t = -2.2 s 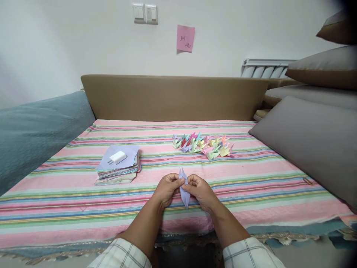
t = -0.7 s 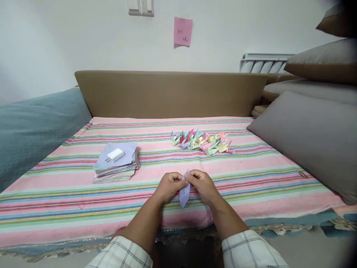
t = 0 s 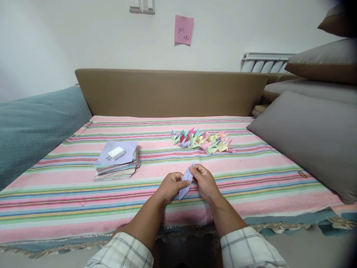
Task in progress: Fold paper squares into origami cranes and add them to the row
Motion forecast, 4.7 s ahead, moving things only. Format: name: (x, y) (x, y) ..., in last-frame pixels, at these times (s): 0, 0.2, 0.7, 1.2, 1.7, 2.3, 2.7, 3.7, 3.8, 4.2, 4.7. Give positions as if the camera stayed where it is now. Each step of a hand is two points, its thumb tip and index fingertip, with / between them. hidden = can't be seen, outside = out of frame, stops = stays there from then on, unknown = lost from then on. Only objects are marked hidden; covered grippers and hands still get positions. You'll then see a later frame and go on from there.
lavender origami paper: (186, 182) (186, 182) (184, 182) (185, 182) (186, 182) (187, 182) (187, 180) (187, 181) (190, 177) (191, 176) (192, 175)
left hand: (193, 182)/(185, 184) (193, 181)/(185, 182) (192, 178)/(186, 182) (192, 180)/(187, 183) (192, 180)/(184, 184) (193, 182)/(185, 184) (191, 181)/(185, 184) (193, 181)/(187, 183) (193, 183)/(186, 185) (194, 184)/(185, 187) (192, 189)/(183, 196)

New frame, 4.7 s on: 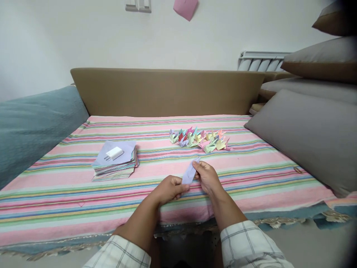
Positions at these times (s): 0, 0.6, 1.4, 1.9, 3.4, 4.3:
lavender origami paper: (190, 173) (182, 187) stops
left hand: (190, 187)/(182, 194) (177, 184)/(176, 182) (182, 193)/(183, 186) (182, 203)/(182, 186) (181, 185)/(178, 186) (180, 182)/(177, 186)
right hand: (192, 162)/(195, 169) (178, 179)/(180, 172) (190, 187)/(183, 187) (188, 188)/(184, 188) (185, 183)/(185, 187) (183, 182)/(186, 187)

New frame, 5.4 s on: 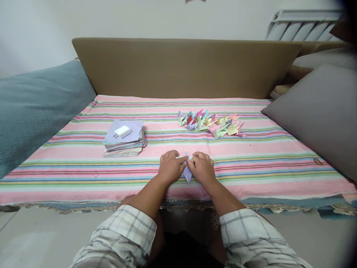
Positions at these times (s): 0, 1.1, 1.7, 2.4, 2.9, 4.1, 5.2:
lavender origami paper: (187, 168) (187, 169) (187, 169) (188, 167) (187, 167) (190, 165) (193, 158)
left hand: (185, 164)/(188, 157) (185, 164)/(188, 157) (186, 164)/(189, 158) (186, 164)/(188, 158) (186, 164)/(183, 156) (194, 165)/(187, 168) (197, 166)/(192, 159)
right hand: (188, 161)/(191, 166) (190, 161)/(191, 167) (191, 164)/(192, 169) (194, 171)/(187, 168) (194, 171)/(187, 167) (191, 158)/(190, 159) (198, 150)/(198, 154)

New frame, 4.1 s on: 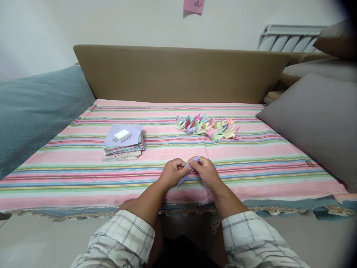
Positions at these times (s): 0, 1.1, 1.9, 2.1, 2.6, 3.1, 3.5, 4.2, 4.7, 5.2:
lavender origami paper: (189, 168) (192, 161) (184, 164) (184, 171) (186, 174) (185, 172) (185, 167) stops
left hand: (193, 168)/(186, 171) (196, 169)/(191, 162) (187, 159)/(181, 160) (185, 163)/(180, 161) (182, 170)/(184, 171) (186, 181)/(186, 172) (183, 173)/(183, 174) (183, 168)/(179, 175) (182, 170)/(178, 172) (182, 169)/(183, 162)
right hand: (189, 161)/(189, 162) (196, 153)/(197, 158) (188, 162)/(191, 161) (185, 164)/(190, 164) (190, 171)/(184, 171) (193, 181)/(184, 172) (190, 180)/(185, 173) (186, 168)/(188, 171) (186, 168)/(189, 171) (186, 168)/(185, 166)

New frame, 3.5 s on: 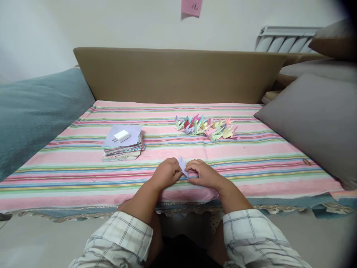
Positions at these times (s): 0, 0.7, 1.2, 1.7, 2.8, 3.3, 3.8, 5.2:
lavender origami paper: (184, 167) (182, 164) (182, 164) (181, 166) (182, 164) (184, 161) (182, 159) (185, 160)
left hand: (182, 172)/(182, 174) (182, 168)/(178, 174) (181, 169)/(177, 172) (181, 168)/(182, 162) (180, 169)/(178, 158) (185, 170)/(181, 158) (184, 164)/(181, 165) (185, 165)/(183, 168)
right hand: (189, 180)/(184, 173) (185, 167)/(187, 171) (185, 167)/(188, 170) (185, 167)/(184, 165) (183, 169)/(184, 159) (183, 165)/(187, 163) (185, 166)/(188, 162) (187, 161)/(188, 162)

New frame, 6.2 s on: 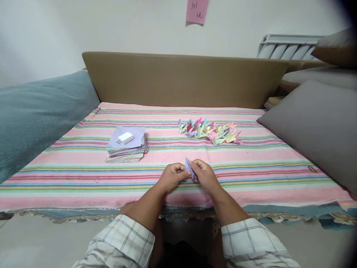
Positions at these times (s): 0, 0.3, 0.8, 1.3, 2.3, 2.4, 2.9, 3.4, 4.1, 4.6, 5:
left hand: (193, 173)/(187, 174) (192, 170)/(186, 172) (188, 169)/(183, 170) (190, 169)/(185, 167) (188, 170)/(189, 168) (188, 169)/(188, 167) (187, 166)/(185, 162) (189, 169)/(186, 166) (186, 169)/(189, 163) (186, 169)/(189, 165) (182, 174)/(185, 171)
right hand: (190, 162)/(192, 170) (190, 163)/(190, 166) (188, 166)/(188, 166) (190, 165)/(190, 165) (186, 170)/(187, 169) (186, 170)/(187, 170) (187, 169)/(186, 168) (188, 171)/(186, 169) (187, 171)/(186, 171) (188, 172)/(187, 171) (185, 177)/(186, 177)

